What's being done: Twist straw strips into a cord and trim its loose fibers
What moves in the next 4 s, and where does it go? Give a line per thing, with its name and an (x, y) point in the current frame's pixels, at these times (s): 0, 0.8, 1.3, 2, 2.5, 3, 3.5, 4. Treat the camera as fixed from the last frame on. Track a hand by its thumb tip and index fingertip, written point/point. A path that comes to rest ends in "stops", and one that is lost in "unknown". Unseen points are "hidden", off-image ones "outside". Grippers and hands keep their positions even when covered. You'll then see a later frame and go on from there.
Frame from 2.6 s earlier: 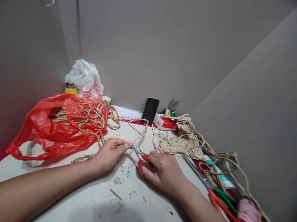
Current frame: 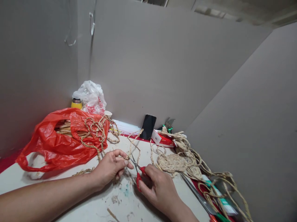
small red-handled scissors: (138, 172) (137, 174) (140, 171) (138, 173) (138, 173) (137, 176) (145, 165) (145, 168)
twisted straw cord: (129, 157) (129, 159) (129, 156) (129, 156) (129, 157) (128, 159) (127, 158) (137, 176)
left hand: (131, 160)/(126, 158) (130, 163)/(126, 160) (129, 160)/(127, 158) (130, 161)/(126, 159) (129, 164)/(125, 162) (129, 164)/(124, 162) (128, 162)/(125, 161) (139, 180)/(138, 180)
right hand: (142, 179)/(146, 182) (141, 180)/(146, 187) (143, 177)/(149, 188) (142, 179)/(145, 182) (141, 181)/(145, 184) (141, 184)/(148, 193) (144, 171)/(152, 186) (141, 167)/(141, 176)

